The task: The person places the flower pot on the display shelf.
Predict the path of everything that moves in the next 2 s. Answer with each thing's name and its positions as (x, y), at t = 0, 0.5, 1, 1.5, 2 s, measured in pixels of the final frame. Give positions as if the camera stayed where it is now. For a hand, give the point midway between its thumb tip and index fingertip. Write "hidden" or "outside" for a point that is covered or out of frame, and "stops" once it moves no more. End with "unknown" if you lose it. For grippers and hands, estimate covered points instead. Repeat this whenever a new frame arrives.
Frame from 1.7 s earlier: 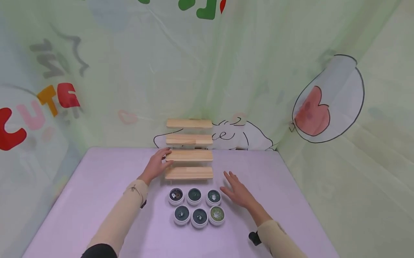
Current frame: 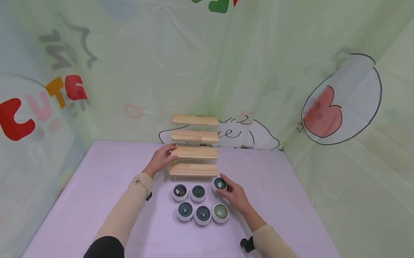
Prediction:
white pot with blue-green plant: (219, 185) (216, 157) (203, 132) (192, 120) (188, 116)
right hand: (228, 181) (225, 154) (213, 128) (202, 116) (198, 111)

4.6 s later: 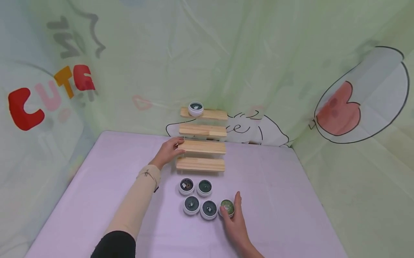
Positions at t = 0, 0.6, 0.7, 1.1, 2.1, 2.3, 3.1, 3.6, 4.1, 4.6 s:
white pot with light green plant: (227, 208) (227, 207) (228, 205) (231, 200) (233, 164) (231, 151) (220, 118) (217, 114) (216, 111) (216, 110)
right hand: (240, 198) (239, 199) (239, 197) (241, 193) (243, 158) (241, 145) (230, 112) (227, 109) (227, 106) (225, 105)

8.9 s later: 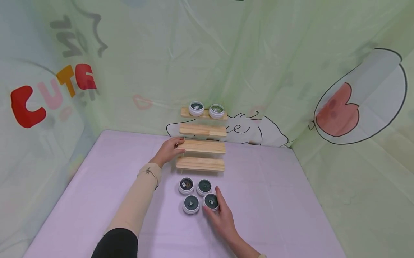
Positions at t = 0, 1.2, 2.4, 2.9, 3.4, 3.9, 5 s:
white pot with dark teal plant: (211, 202) (210, 186) (206, 143) (201, 130) (196, 127) stops
right hand: (220, 196) (220, 181) (216, 138) (211, 126) (208, 123) (206, 120) (213, 134)

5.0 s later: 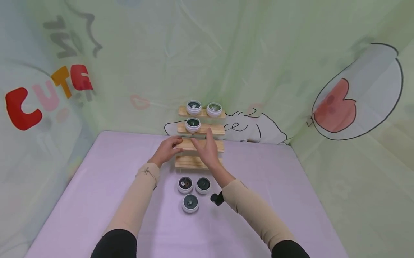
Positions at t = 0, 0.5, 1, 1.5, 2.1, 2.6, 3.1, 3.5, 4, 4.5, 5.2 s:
white pot with dark green plant: (203, 185) (203, 185) (203, 185) (203, 185) (203, 185) (203, 184) (204, 181) (205, 172) (214, 152) (215, 136) (214, 127)
right hand: (210, 133) (218, 161) (220, 176) (219, 182) (216, 183) (213, 180) (213, 178) (216, 168) (224, 148) (226, 132) (225, 124)

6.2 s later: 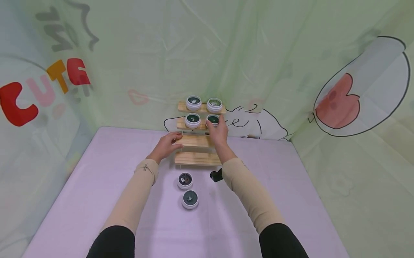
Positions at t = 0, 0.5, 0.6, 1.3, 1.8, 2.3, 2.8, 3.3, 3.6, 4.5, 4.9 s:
white pot with blue-green plant: (190, 199) (190, 199) (190, 199) (190, 199) (190, 199) (190, 199) (190, 199) (190, 198) (190, 199) (192, 195) (193, 188)
right hand: (224, 117) (224, 117) (224, 117) (227, 124) (222, 140) (212, 167) (205, 186) (201, 193) (200, 194) (201, 191) (202, 184)

